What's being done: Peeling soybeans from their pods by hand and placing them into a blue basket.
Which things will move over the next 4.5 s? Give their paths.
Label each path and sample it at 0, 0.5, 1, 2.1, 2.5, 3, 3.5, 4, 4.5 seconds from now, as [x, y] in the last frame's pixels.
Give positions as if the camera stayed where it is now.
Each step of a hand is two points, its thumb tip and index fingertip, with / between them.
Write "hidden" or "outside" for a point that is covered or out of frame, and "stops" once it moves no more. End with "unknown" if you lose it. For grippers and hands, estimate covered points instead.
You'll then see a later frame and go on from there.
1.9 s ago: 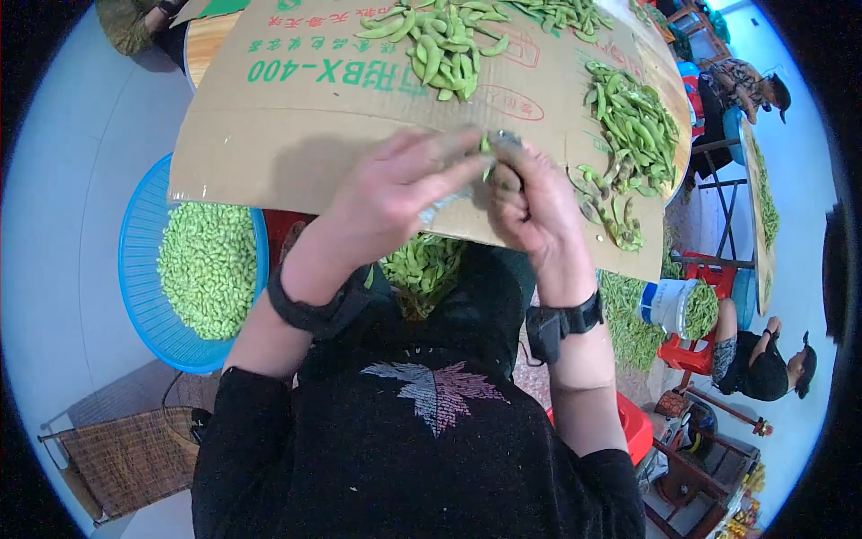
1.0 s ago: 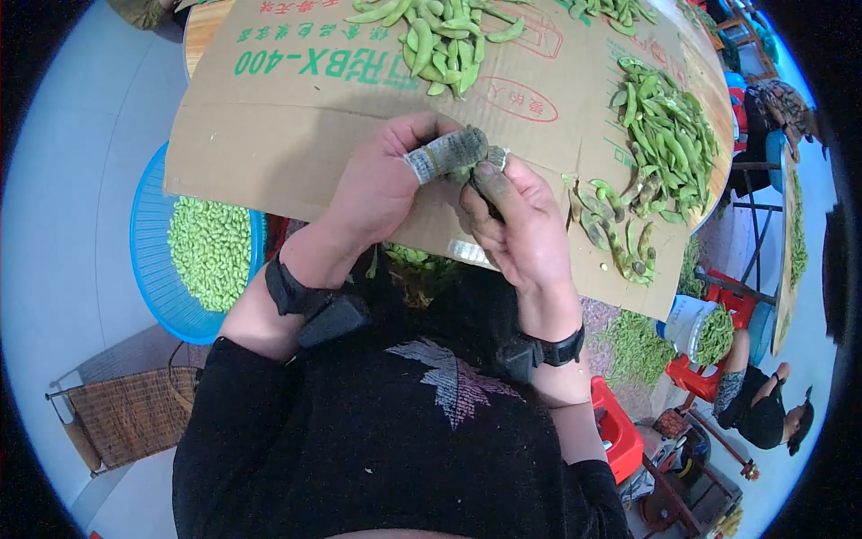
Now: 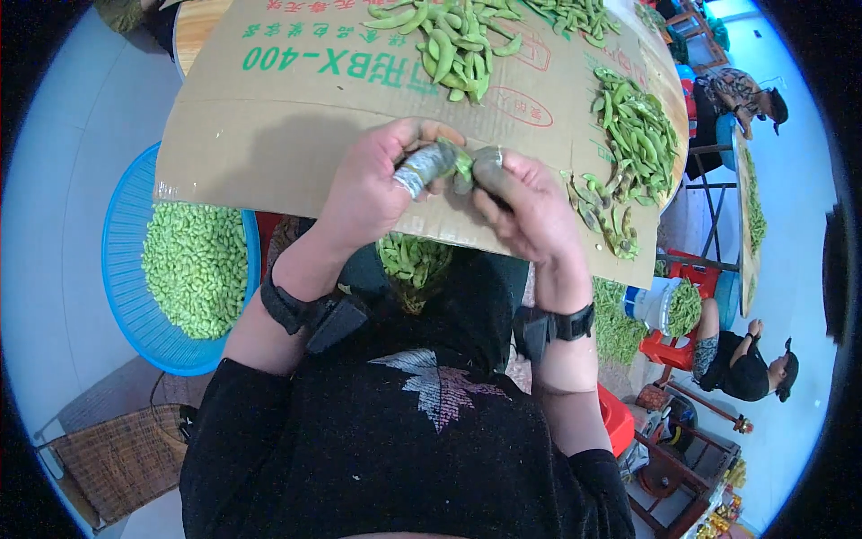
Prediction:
small black shelling blade: [493, 194] [524, 132] [515, 203] [584, 166] [530, 175] [527, 186] [534, 194] [550, 156] [478, 181]
green soybean pod: [461, 164] [464, 223] [464, 223] [464, 223] [464, 223] [464, 223] [464, 223] [464, 223] hidden
green soybean pod: hidden [478, 101] [481, 149] [504, 152] [502, 190] [495, 186] [500, 245] [517, 186] [524, 159]
left hand: [438, 165]/[455, 147] [460, 174]/[477, 150] [479, 141]/[485, 138] [498, 176]/[500, 127] [500, 199]/[510, 128] [511, 211]/[516, 145] [508, 228]/[532, 146] [446, 117]/[457, 86] [452, 154]/[453, 133]
right hand: [486, 157]/[476, 181] [504, 130]/[503, 123] [522, 179]/[509, 203] [561, 150]/[560, 140] [517, 158]/[502, 164] [517, 181]/[502, 170] [509, 202]/[509, 170] [533, 156]/[542, 149] [467, 186]/[486, 177]

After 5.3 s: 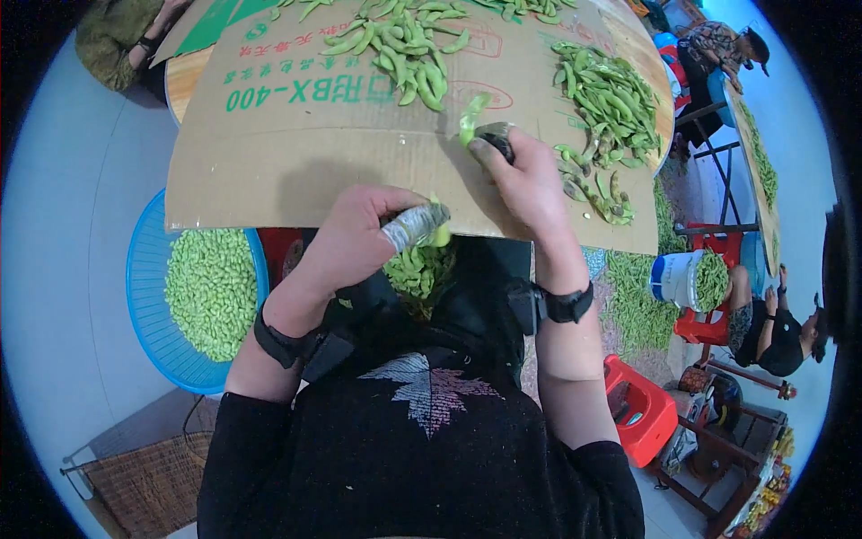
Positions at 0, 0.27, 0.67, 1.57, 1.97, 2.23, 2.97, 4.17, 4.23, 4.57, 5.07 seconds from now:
small black shelling blade: [497, 146] [479, 184] [454, 218] [450, 164] [459, 138] [465, 160] [441, 200] [484, 123] [487, 125] [467, 134] [527, 93]
green soybean pod: [471, 119] [456, 172] [403, 164] [414, 147] [476, 224] hidden hidden hidden hidden hidden hidden
green soybean pod: hidden hidden hidden [418, 93] [411, 121] [410, 147] [412, 151] [453, 168] [456, 173] [437, 180] [481, 119]
handful of shelled soybeans: hidden hidden hidden hidden hidden [385, 148] [391, 153] [416, 158] [417, 163] hidden hidden
left hand: [417, 225]/[441, 203] [427, 195]/[440, 160] [409, 168]/[407, 152] [406, 150]/[410, 134] [395, 183]/[416, 141] [418, 159]/[426, 142] [425, 150]/[420, 146] [440, 147]/[443, 100] [444, 152]/[448, 104] [429, 164]/[435, 137] [413, 147]/[425, 135]
right hand: [482, 144]/[485, 150] [471, 176]/[461, 185] [451, 185]/[431, 201] [445, 127]/[447, 151] [448, 143]/[468, 139] [454, 141]/[442, 152] [438, 173]/[422, 181] [469, 121]/[462, 111] [467, 128]/[461, 116] [454, 137]/[455, 128] [509, 87]/[510, 78]

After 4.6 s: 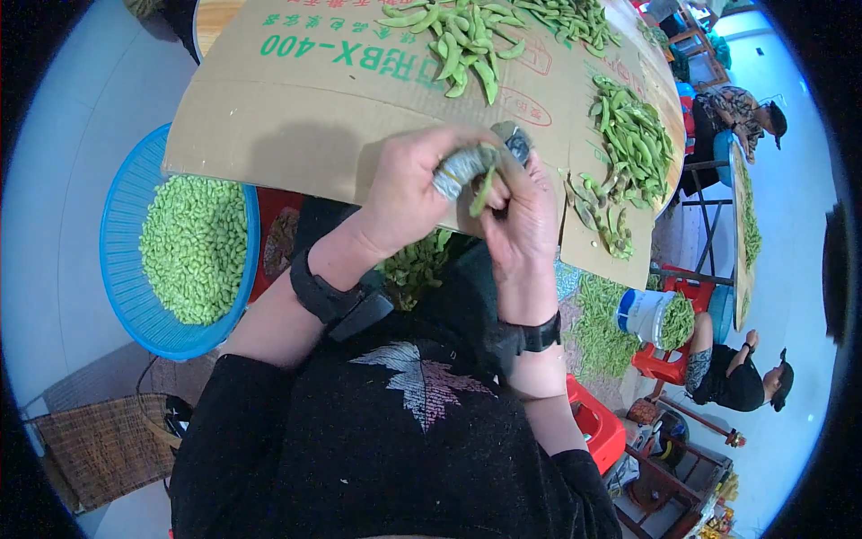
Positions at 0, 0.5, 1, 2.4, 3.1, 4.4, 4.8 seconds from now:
small black shelling blade: [517, 146] [579, 122] [532, 175] [512, 201] [523, 197] [457, 250] [522, 119]
green soybean pod: [485, 183] [533, 134] [530, 223] [499, 237] [500, 243] [488, 294] hidden
green soybean pod: hidden [455, 82] [455, 82] [490, 138] [482, 147] [453, 181] [453, 181]
handful of shelled soybeans: hidden hidden hidden hidden [465, 156] hidden [435, 152]
left hand: [474, 164]/[488, 140] [459, 142]/[472, 133] [465, 157]/[481, 146] [482, 148]/[498, 133] [501, 170]/[501, 159] [448, 121]/[454, 114] [446, 129]/[457, 114]
right hand: [505, 144]/[507, 136] [565, 112]/[567, 104] [516, 180]/[515, 172] [519, 180]/[494, 185] [505, 186]/[494, 184] [464, 195]/[457, 196] [511, 120]/[518, 120]

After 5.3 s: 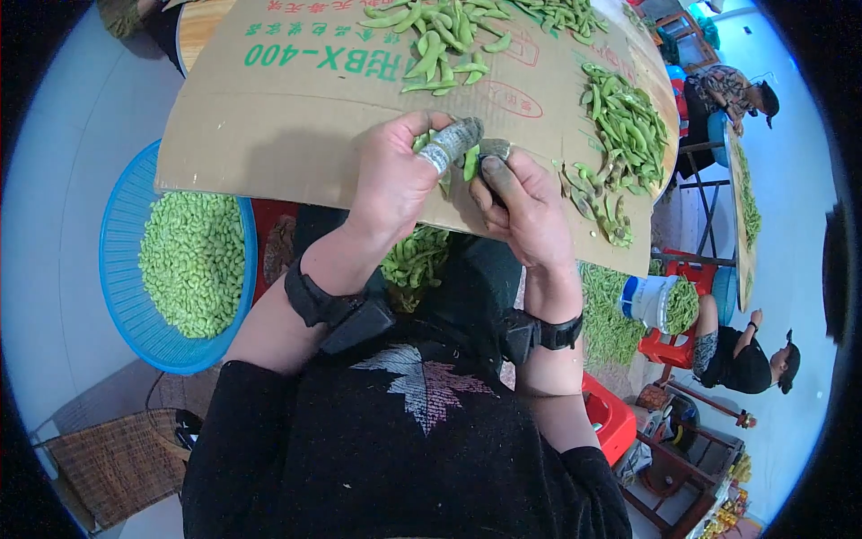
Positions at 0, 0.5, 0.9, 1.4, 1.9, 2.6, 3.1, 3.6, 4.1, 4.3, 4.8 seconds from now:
small black shelling blade: [492, 186] [486, 178] [479, 122] [497, 166] [483, 187] [496, 179] [497, 135] [481, 109] [499, 152] [497, 161] [499, 181]
green soybean pod: [470, 160] [469, 163] [443, 145] hidden hidden hidden hidden hidden hidden hidden hidden
green soybean pod: [428, 86] [428, 86] [428, 86] [451, 127] [445, 131] [466, 111] hidden hidden hidden hidden hidden
green soybean pod: hidden hidden hidden [441, 81] [441, 81] [441, 81] [441, 81] [441, 81] [473, 124] [470, 127] [472, 146]
handful of shelled soybeans: [423, 141] hidden hidden hidden [411, 139] [423, 130] [401, 119] [379, 109] [429, 149] [430, 145] [433, 136]
left hand: [459, 144]/[468, 129] [467, 160]/[474, 137] [418, 143]/[425, 119] [439, 143]/[453, 132] [452, 137]/[459, 133] [464, 147]/[469, 115] [462, 181]/[498, 150] [375, 90]/[381, 75] [446, 114]/[468, 113] [448, 115]/[456, 109] [460, 143]/[465, 124]
right hand: [487, 160]/[475, 184] [486, 162]/[476, 174] [469, 109]/[467, 128] [487, 132]/[481, 148] [488, 161]/[471, 175] [499, 145]/[485, 151] [486, 139]/[478, 132] [450, 111]/[468, 114] [489, 121]/[482, 145] [499, 137]/[486, 164] [497, 152]/[491, 173]

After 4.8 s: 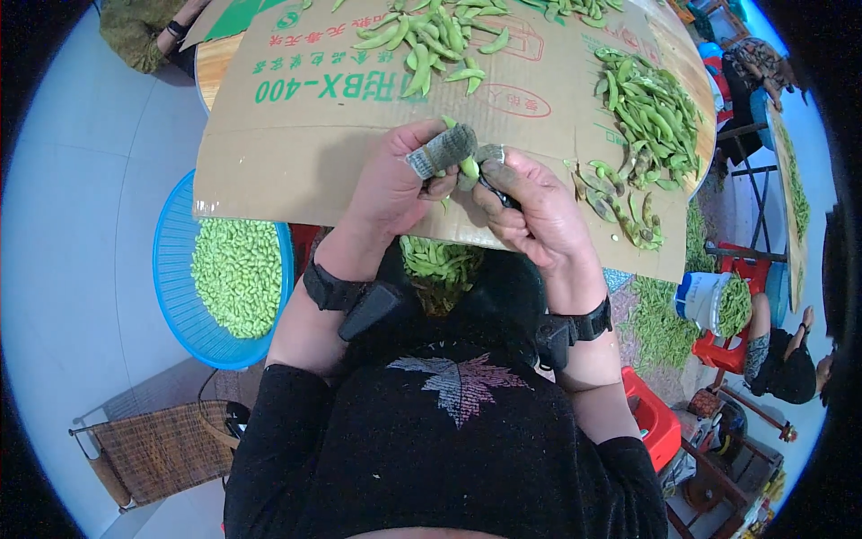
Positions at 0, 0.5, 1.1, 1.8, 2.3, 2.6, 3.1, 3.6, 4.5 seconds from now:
small black shelling blade: [497, 191] [513, 182] [500, 138] [503, 94] [475, 191] [481, 166] [498, 169] [511, 180] [514, 149]
green soybean pod: [466, 159] [480, 136] [477, 183] hidden hidden hidden hidden hidden hidden
green soybean pod: [465, 74] [465, 74] [465, 74] [467, 93] [438, 155] [456, 159] [466, 164] [478, 174] hidden
green soybean pod: hidden hidden hidden hidden [466, 97] [466, 97] [466, 97] [466, 97] [465, 127]
handful of shelled soybeans: [432, 152] [434, 143] [421, 143] [406, 144] [395, 141] [412, 149] [428, 144] [411, 160] [435, 148]
left hand: [456, 156]/[459, 137] [464, 160]/[472, 119] [469, 175]/[494, 140] [411, 120]/[428, 95] [430, 145]/[434, 121] [440, 155]/[446, 134] [445, 149]/[452, 136] [426, 152]/[441, 122] [469, 160]/[471, 142]
right hand: [494, 162]/[487, 185] [507, 151]/[492, 163] [498, 142]/[488, 130] [488, 95]/[498, 95] [470, 159]/[468, 200] [474, 157]/[471, 184] [480, 167]/[485, 177] [497, 172]/[483, 173] [495, 144]/[492, 152]

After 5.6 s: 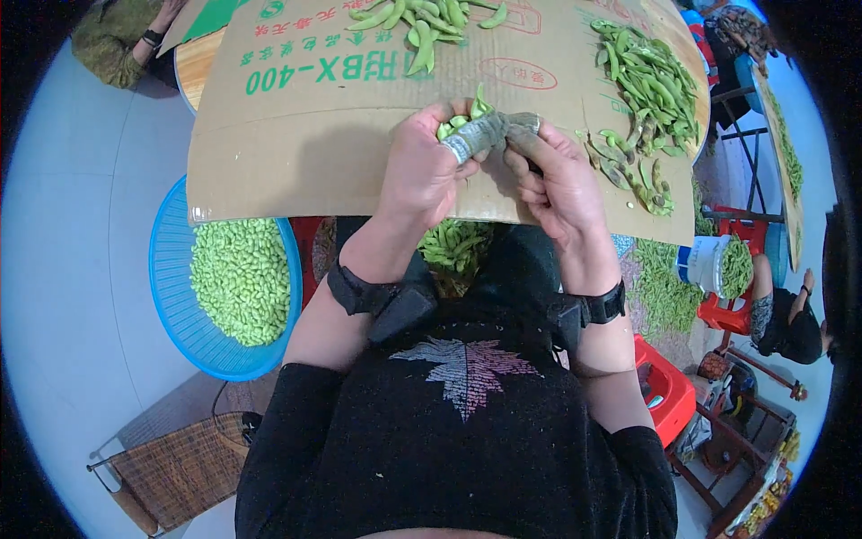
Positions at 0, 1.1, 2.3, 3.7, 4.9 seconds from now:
small black shelling blade: [528, 159] [472, 74] [517, 124] [532, 140] [506, 134]
green soybean pod: [481, 106] [464, 206] [464, 206] [464, 206] [454, 239]
green soybean pod: hidden [429, 56] [481, 103] [475, 106] [478, 148]
left hand: [481, 135]/[486, 114] [184, 225]/[183, 211] [469, 116]/[478, 93] [494, 136]/[490, 126] [475, 118]/[490, 113]
right hand: [517, 130]/[507, 135] [445, 91]/[464, 89] [492, 123]/[489, 130] [514, 132]/[504, 139] [494, 134]/[509, 135]

